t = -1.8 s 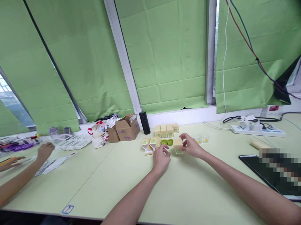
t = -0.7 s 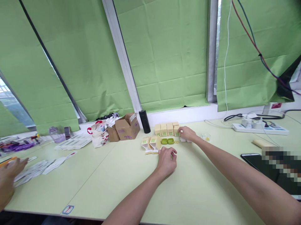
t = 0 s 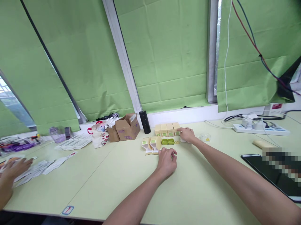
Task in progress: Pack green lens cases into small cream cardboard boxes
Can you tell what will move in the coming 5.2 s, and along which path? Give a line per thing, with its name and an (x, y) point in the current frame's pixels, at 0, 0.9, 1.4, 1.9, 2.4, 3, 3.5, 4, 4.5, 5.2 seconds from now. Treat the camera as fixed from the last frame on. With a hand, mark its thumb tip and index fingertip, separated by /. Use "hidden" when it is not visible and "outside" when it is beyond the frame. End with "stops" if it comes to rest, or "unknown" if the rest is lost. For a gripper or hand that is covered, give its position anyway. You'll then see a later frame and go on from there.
green lens case: (171, 142) (171, 142) (173, 143) (176, 145) (179, 146) (179, 147) (179, 145) (178, 147) (178, 145) (179, 150)
left hand: (174, 157)/(178, 156) (170, 150)/(172, 147) unknown
right hand: (181, 134)/(177, 131) (185, 154)/(182, 153) (185, 154)/(182, 152) (186, 152)/(182, 145) (183, 150)/(181, 142) (184, 151)/(181, 142) (183, 150)/(179, 142) (183, 150)/(179, 142) (181, 149)/(179, 141) (180, 151)/(177, 146)

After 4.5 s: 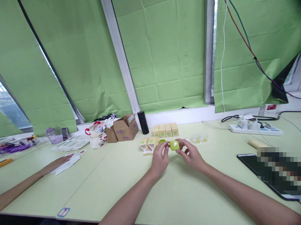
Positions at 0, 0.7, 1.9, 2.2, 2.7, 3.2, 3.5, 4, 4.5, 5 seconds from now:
green lens case: (174, 146) (175, 150) (167, 144) (167, 144) (169, 145) (171, 146) (171, 147) (173, 148) (174, 150) (175, 151)
small pale yellow plastic clip: hidden hidden (174, 145) (175, 155) (179, 142) (179, 143) (178, 143) (178, 148) (176, 149) (177, 150)
left hand: (168, 147)/(170, 143) (169, 153)/(178, 145) (168, 150)/(165, 140) (168, 149)/(165, 139) (169, 151)/(167, 140) (171, 152)/(168, 142) (171, 152)/(168, 142) (173, 154)/(171, 143) (175, 156)/(174, 145) (176, 156)/(175, 145)
right hand: (177, 150)/(175, 141) (176, 151)/(174, 147) (177, 148)/(176, 148) (178, 154)/(176, 156) (179, 144)/(178, 145) (181, 141)/(181, 146) (179, 145)/(179, 144) (180, 147)/(178, 147) (180, 149)/(176, 149) (180, 149)/(177, 150)

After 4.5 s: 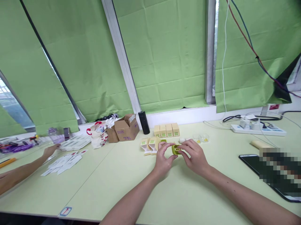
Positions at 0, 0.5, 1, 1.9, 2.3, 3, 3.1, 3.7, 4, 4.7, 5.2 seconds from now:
left hand: (176, 156)/(175, 145) (177, 156)/(176, 146) (178, 157)/(176, 146) (176, 155)/(175, 144) (178, 156)/(175, 143) (174, 151)/(174, 155) (174, 150)/(174, 155) (173, 150)/(174, 154) (173, 150)/(173, 154) (172, 150)/(172, 155) (170, 150)/(171, 155)

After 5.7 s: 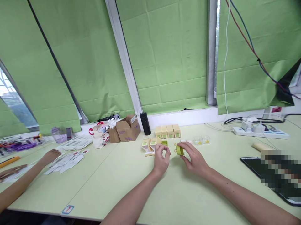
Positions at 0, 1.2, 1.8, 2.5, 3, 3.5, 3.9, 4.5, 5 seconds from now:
green lens case: (180, 150) (177, 151) (176, 150) (176, 150) (177, 149) (178, 147) (177, 152) (175, 149) (172, 146)
small pale yellow plastic clip: (175, 149) hidden hidden hidden (176, 152) (178, 152) (176, 153) (173, 149) (168, 148)
left hand: (169, 149)/(169, 153) (176, 156)/(176, 146) (176, 155)/(176, 146) (176, 154)/(176, 145) (177, 153)/(174, 143) (172, 153)/(172, 143) (174, 155)/(178, 145) (175, 154)/(174, 145) (176, 152)/(169, 143)
right hand: (183, 155)/(177, 145) (183, 155)/(175, 152) (183, 155)/(175, 152) (182, 154)/(175, 152) (182, 154)/(178, 149) (183, 148)/(180, 146) (181, 148)/(178, 150) (184, 148)/(182, 152) (191, 144)/(189, 142)

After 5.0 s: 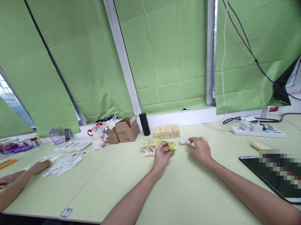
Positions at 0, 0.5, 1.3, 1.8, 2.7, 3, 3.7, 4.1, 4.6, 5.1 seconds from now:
green lens case: (171, 147) (170, 148) (169, 147) (170, 147) (171, 148) (173, 149) (175, 150) (175, 151) (176, 151) (174, 148)
small pale yellow plastic clip: (167, 149) (166, 149) (165, 149) (166, 149) (166, 149) (168, 149) (171, 151) (171, 152) (172, 153) hidden
small white rounded insert: (189, 142) (188, 142) (180, 143) (182, 145) (180, 147) stops
left hand: (176, 153)/(169, 144) (175, 154)/(168, 144) (171, 153)/(168, 143) (172, 153)/(168, 143) (172, 154)/(170, 143) (173, 155)/(172, 145) (175, 156)/(175, 146) (176, 156)/(175, 146) (178, 156)/(175, 147) (174, 151)/(172, 141)
right hand: (191, 144)/(188, 142) (190, 143)/(188, 141) (181, 142)/(179, 144) (182, 146)/(183, 143) (180, 149)/(179, 144) (179, 149)/(178, 146) (178, 149)/(178, 149) (178, 148)/(176, 149) (178, 148)/(176, 149) (179, 150)/(176, 145)

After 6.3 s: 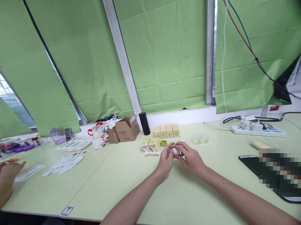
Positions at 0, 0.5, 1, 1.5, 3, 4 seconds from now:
small white rounded insert: (176, 151) (175, 151) (174, 151) (173, 151) (177, 145) (177, 145)
left hand: (174, 148)/(175, 143) (174, 148)/(174, 145) (177, 150)/(175, 144) (177, 150)/(176, 145) (170, 147)/(169, 142) (172, 153)/(176, 144)
right hand: (176, 153)/(173, 148) (178, 153)/(172, 148) (178, 153)/(172, 146) (178, 153)/(171, 148) (178, 149)/(178, 143) (179, 145)/(177, 150)

